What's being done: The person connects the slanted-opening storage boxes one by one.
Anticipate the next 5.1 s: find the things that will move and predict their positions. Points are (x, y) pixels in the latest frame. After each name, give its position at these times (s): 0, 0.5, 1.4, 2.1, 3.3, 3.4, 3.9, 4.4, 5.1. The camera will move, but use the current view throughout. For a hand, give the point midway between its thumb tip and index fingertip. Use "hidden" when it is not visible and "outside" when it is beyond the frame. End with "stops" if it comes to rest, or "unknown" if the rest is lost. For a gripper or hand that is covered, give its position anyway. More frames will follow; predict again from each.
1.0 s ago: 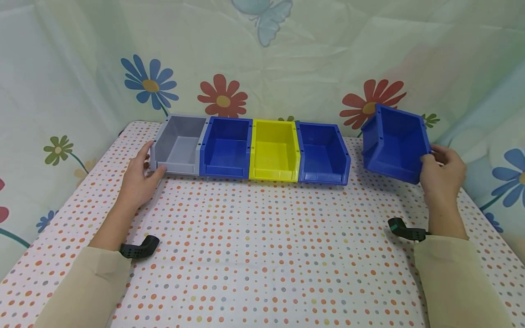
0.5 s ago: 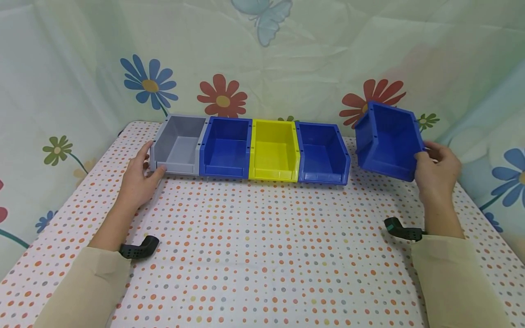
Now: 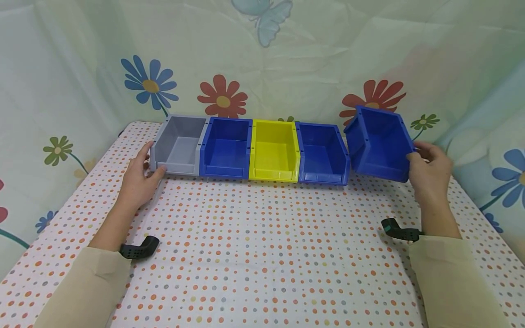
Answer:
right hand: (426, 146) (423, 145) (422, 142) (409, 137) (369, 146) (367, 147) (366, 147) stops

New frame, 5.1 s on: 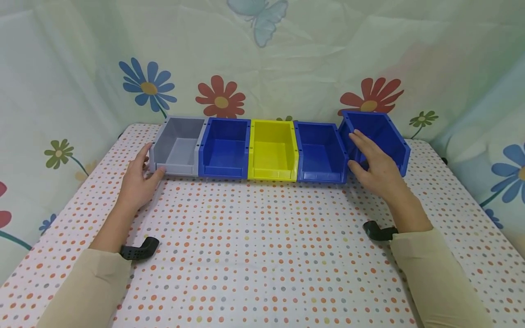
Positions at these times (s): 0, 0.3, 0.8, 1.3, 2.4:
blue plastic storage bin: (374, 144) (374, 145) (373, 147) (372, 147) (368, 153)
right hand: (362, 148) (361, 149) (360, 150) (360, 150) (355, 157)

